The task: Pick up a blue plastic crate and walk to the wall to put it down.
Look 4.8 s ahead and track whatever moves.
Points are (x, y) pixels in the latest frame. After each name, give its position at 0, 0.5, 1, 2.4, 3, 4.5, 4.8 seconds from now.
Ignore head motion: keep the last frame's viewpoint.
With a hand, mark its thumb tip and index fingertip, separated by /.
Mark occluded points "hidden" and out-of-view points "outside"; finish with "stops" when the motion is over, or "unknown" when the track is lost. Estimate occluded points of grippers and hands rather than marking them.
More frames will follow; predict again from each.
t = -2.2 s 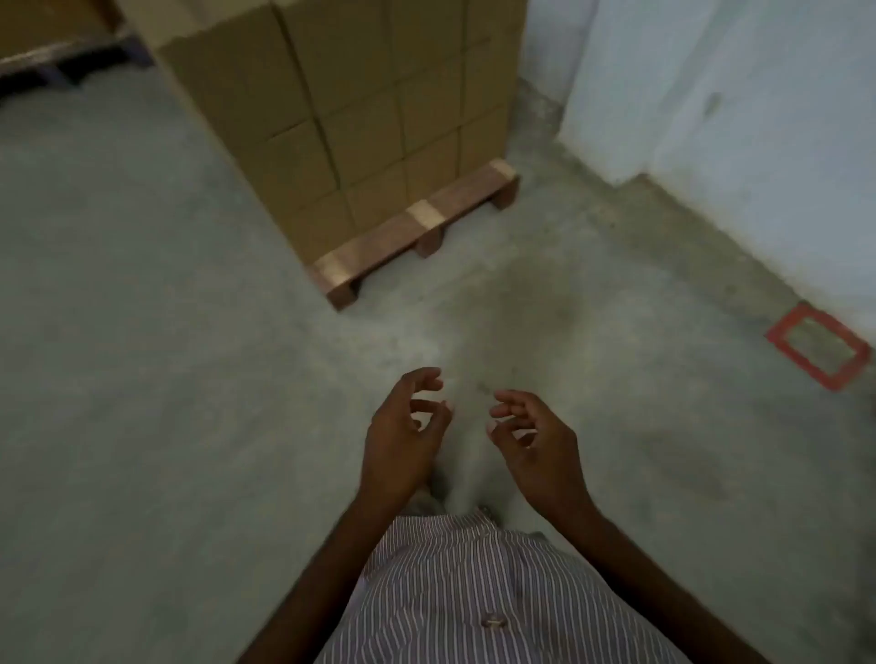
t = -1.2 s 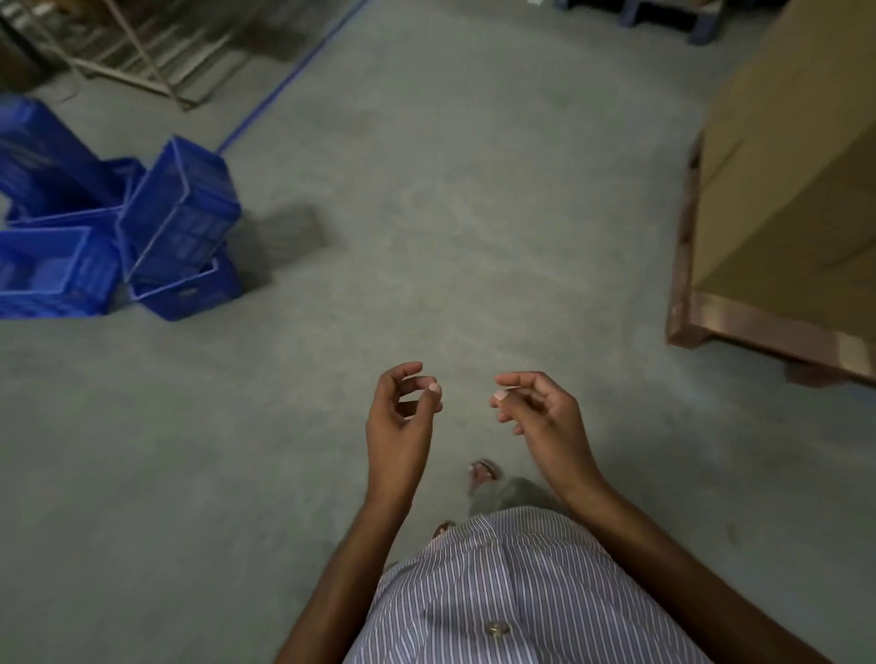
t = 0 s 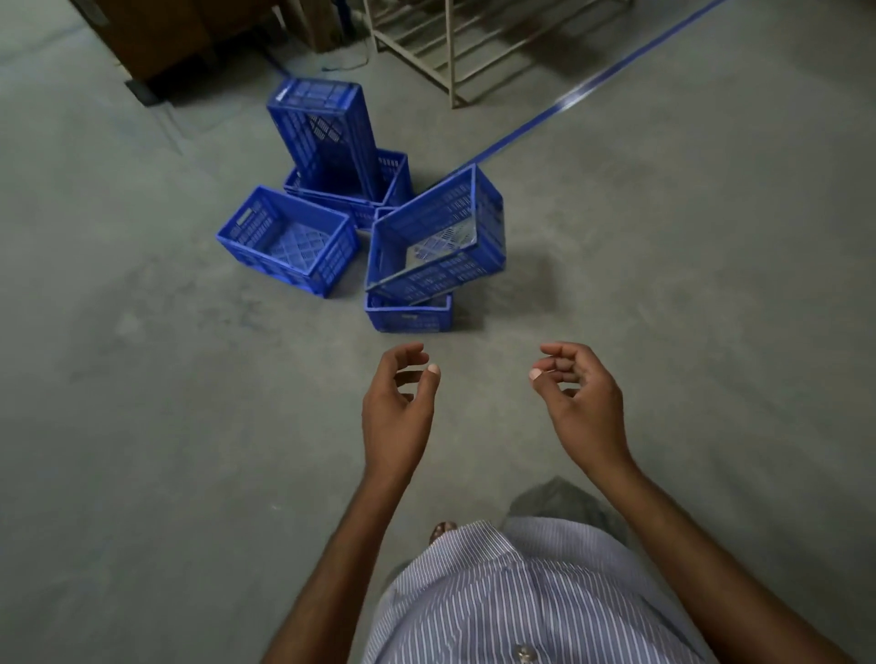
blue plastic crate with lattice bottom: (437, 242) (437, 242) (437, 242) (446, 239) (478, 206) (486, 217) (495, 216)
left hand: (432, 367)/(423, 346) (433, 212)/(431, 205) (444, 209)/(444, 210) (442, 214)/(443, 214) (416, 198)/(405, 207) (396, 111)/(393, 134) (409, 100)/(405, 120)
right hand: (535, 373)/(543, 353) (504, 218)/(503, 208) (488, 189)/(483, 185) (447, 179)/(458, 189) (480, 83)/(486, 101) (595, 113)/(588, 134) (616, 114)/(605, 134)

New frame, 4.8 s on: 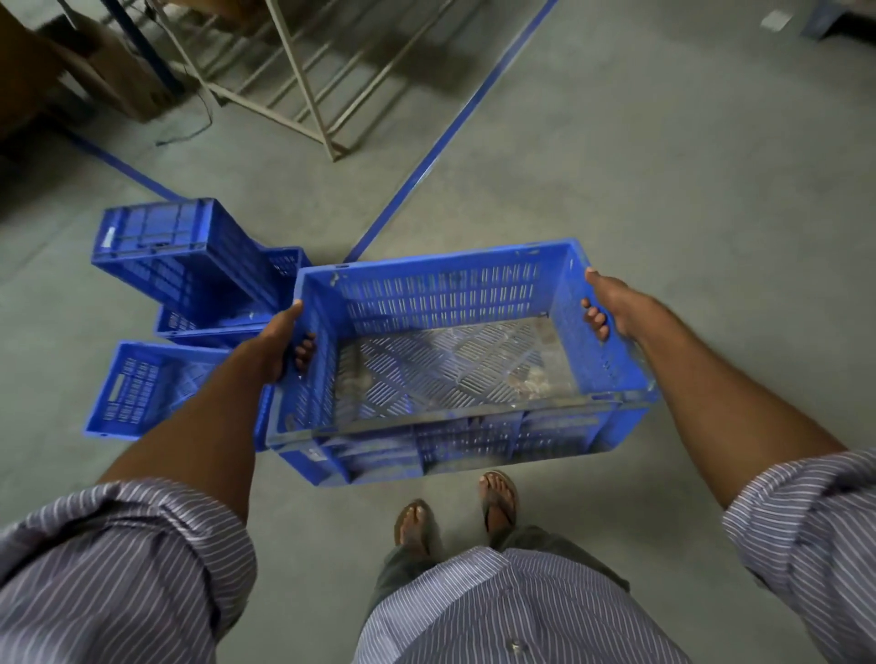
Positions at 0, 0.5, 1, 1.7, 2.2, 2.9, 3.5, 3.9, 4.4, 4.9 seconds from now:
blue plastic crate with lattice bottom: (452, 364) (495, 411) outside outside outside hidden outside outside outside outside
left hand: (301, 303)/(307, 339) (341, 289)/(347, 343) (624, 420)/(582, 463) outside outside unknown
right hand: (588, 267)/(586, 302) (731, 413)/(677, 452) outside unknown

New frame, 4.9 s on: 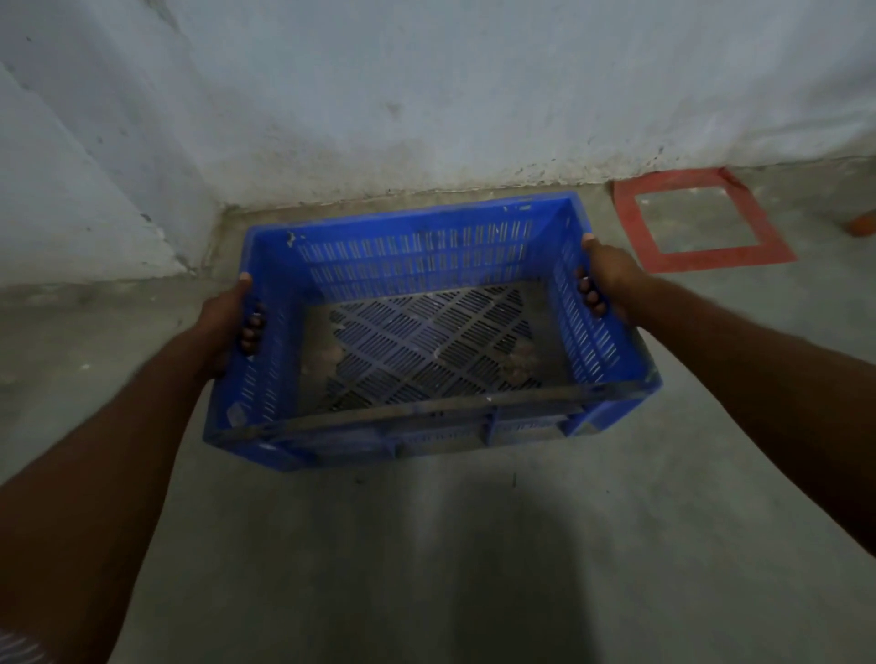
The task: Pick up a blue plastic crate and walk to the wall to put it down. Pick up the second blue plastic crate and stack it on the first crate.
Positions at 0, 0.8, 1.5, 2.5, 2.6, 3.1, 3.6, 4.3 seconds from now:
left hand: (246, 275)/(261, 311) (227, 314)/(229, 339) unknown
right hand: (586, 235)/(578, 275) (600, 279)/(608, 290) unknown

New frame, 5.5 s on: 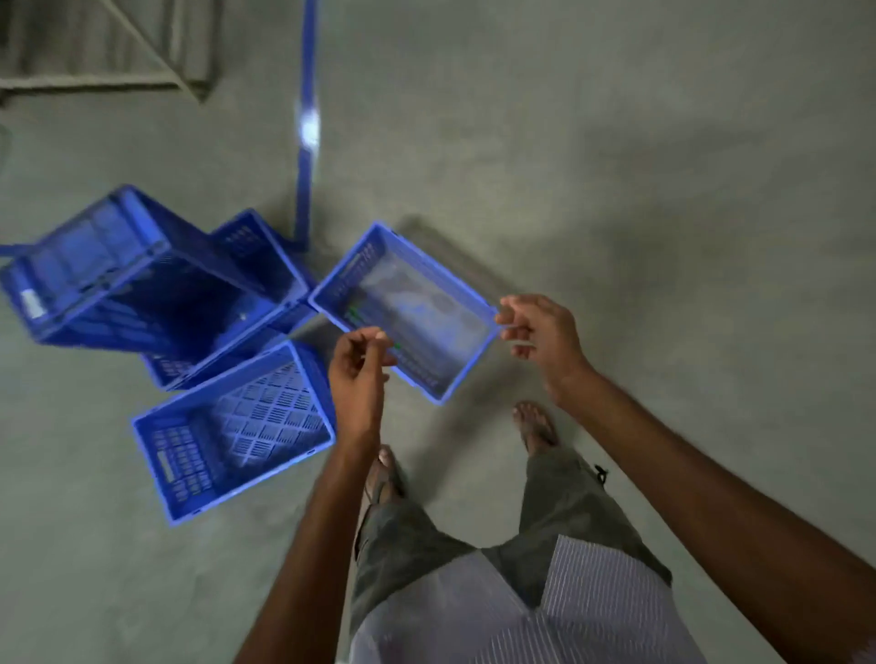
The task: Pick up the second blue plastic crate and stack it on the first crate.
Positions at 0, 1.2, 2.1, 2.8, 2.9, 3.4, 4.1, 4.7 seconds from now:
blue plastic crate with solid bottom: (407, 311) (405, 303) (441, 330) (508, 352) (528, 364) (622, 385) (609, 383) (671, 470)
left hand: (381, 340)/(381, 339) (445, 399)/(440, 403) (443, 404)/(451, 400) (413, 355)/(419, 354) (422, 359)/(426, 358) (454, 363)/(473, 378) (470, 302)/(468, 344) (702, 295)/(669, 331)
right hand: (510, 306)/(504, 308) (494, 369)/(482, 366) (488, 336)/(477, 341) (496, 337)/(494, 349) (516, 345)/(514, 365) (643, 401)/(640, 440) outside outside

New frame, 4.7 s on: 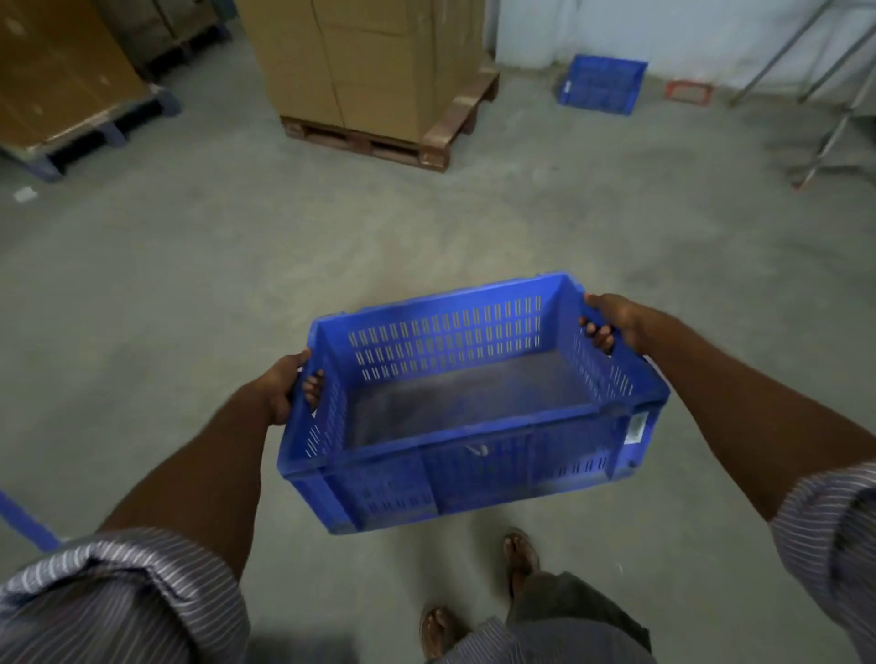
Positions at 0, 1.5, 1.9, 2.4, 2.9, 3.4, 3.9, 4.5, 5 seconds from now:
blue plastic crate with solid bottom: (468, 404) (639, 74) (649, 4) outside outside (624, 0) (619, 34) (617, 47) (616, 48)
left hand: (319, 347)/(321, 373) (564, 22)/(561, 46) outside outside outside outside (586, 16)/(586, 22) (588, 23)/(589, 30) (590, 23)/(590, 31)
right hand: (590, 297)/(589, 322) (756, 31)/(726, 89) outside/(718, 19) outside outside outside (663, 20)/(657, 28) (661, 29)/(657, 38) (662, 31)/(658, 40)

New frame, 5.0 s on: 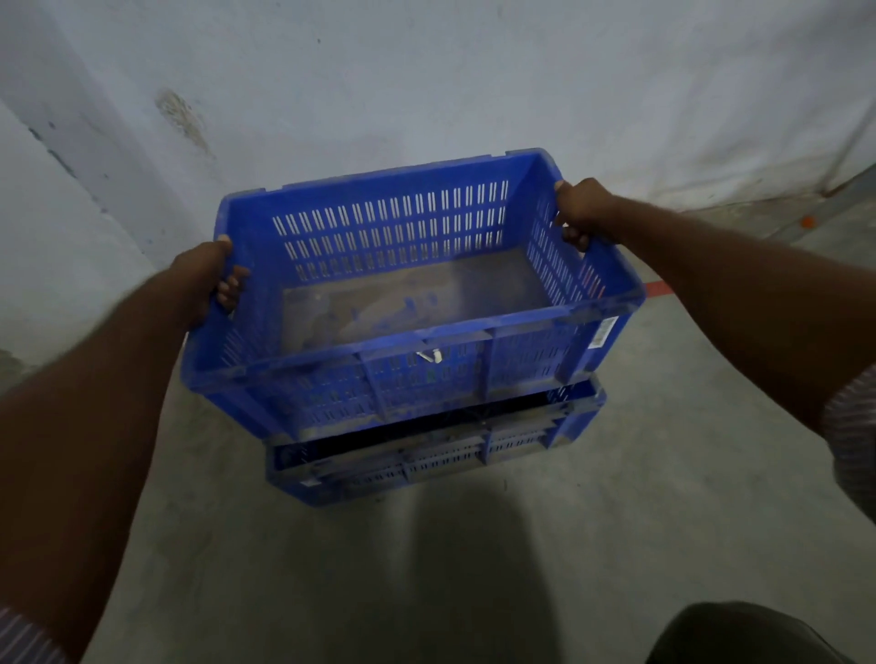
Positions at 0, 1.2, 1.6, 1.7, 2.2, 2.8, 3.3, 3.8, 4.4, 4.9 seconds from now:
blue plastic crate with solid bottom: (408, 298) (423, 316) (425, 322) (427, 324) (423, 326) (433, 322) (430, 322) (425, 326) outside outside
left hand: (226, 237)/(248, 274) (224, 249)/(246, 287) (219, 262)/(241, 301) (217, 263)/(240, 302) (218, 263)/(244, 303) (224, 259)/(248, 299) (219, 261)/(245, 302) (221, 265)/(244, 301) (168, 290)/(162, 289) unknown
right hand: (559, 181)/(561, 219) (577, 214)/(584, 229) (564, 198)/(567, 228) (567, 208)/(567, 232) (568, 206)/(573, 231) (578, 235)/(586, 222) (580, 244)/(587, 218) (579, 221)/(583, 232) (628, 245)/(615, 228) unknown

